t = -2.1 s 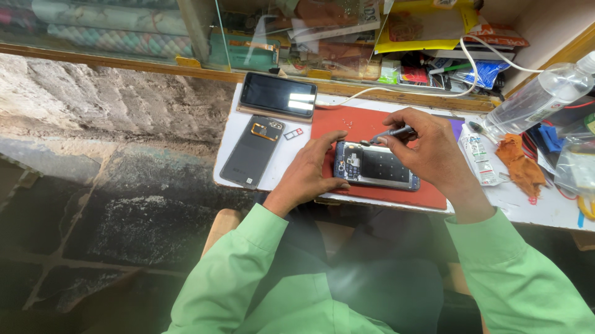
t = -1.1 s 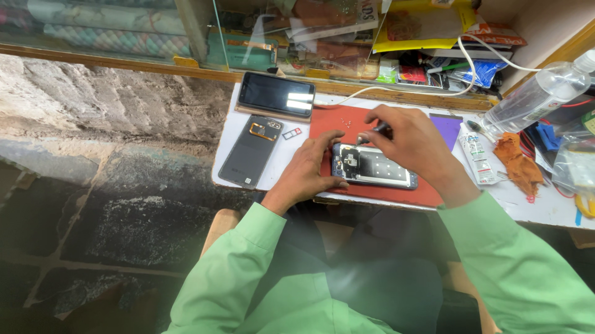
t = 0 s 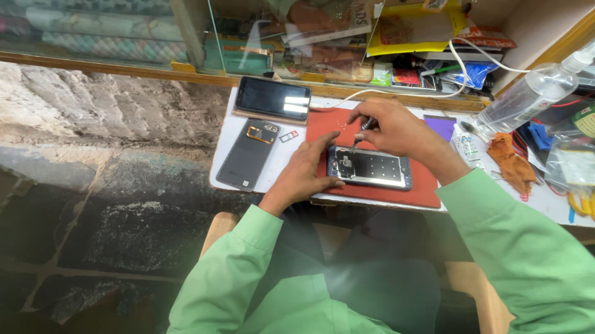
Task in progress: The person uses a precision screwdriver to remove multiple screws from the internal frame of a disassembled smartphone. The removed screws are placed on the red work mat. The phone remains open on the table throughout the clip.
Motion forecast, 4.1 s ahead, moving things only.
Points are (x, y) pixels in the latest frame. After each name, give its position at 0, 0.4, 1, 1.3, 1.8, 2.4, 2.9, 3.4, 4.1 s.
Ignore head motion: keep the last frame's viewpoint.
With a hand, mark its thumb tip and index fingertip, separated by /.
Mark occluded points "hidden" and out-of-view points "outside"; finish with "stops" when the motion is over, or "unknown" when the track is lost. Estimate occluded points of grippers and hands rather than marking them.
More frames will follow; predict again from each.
left hand: (341, 187)/(336, 132) (342, 187)/(336, 133) (344, 187)/(339, 133) (344, 188)/(338, 133) (343, 188)/(337, 133) (336, 165)/(333, 134) (326, 154)/(328, 137) (345, 120)/(341, 118) (341, 120)/(337, 118)

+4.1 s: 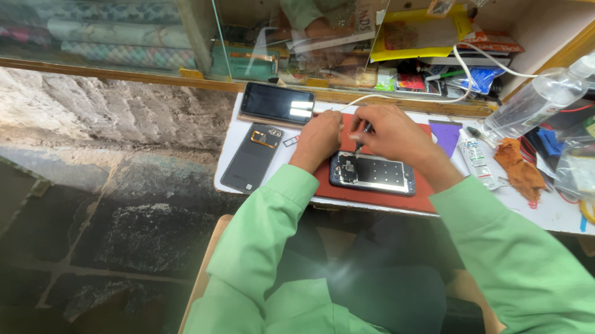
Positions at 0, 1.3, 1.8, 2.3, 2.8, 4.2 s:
precision screwdriver: (362, 138) (388, 167) (373, 171) (372, 171) (371, 171) (370, 180)
left hand: (341, 125)/(337, 124) (331, 155)/(333, 160) (331, 158)/(332, 161) (331, 158)/(332, 161) (331, 157)/(331, 162) (337, 194)/(332, 151)
right hand: (353, 138)/(353, 125) (389, 173)/(396, 163) (374, 178)/(379, 169) (369, 181)/(377, 176) (370, 177)/(375, 168) (367, 189)/(370, 173)

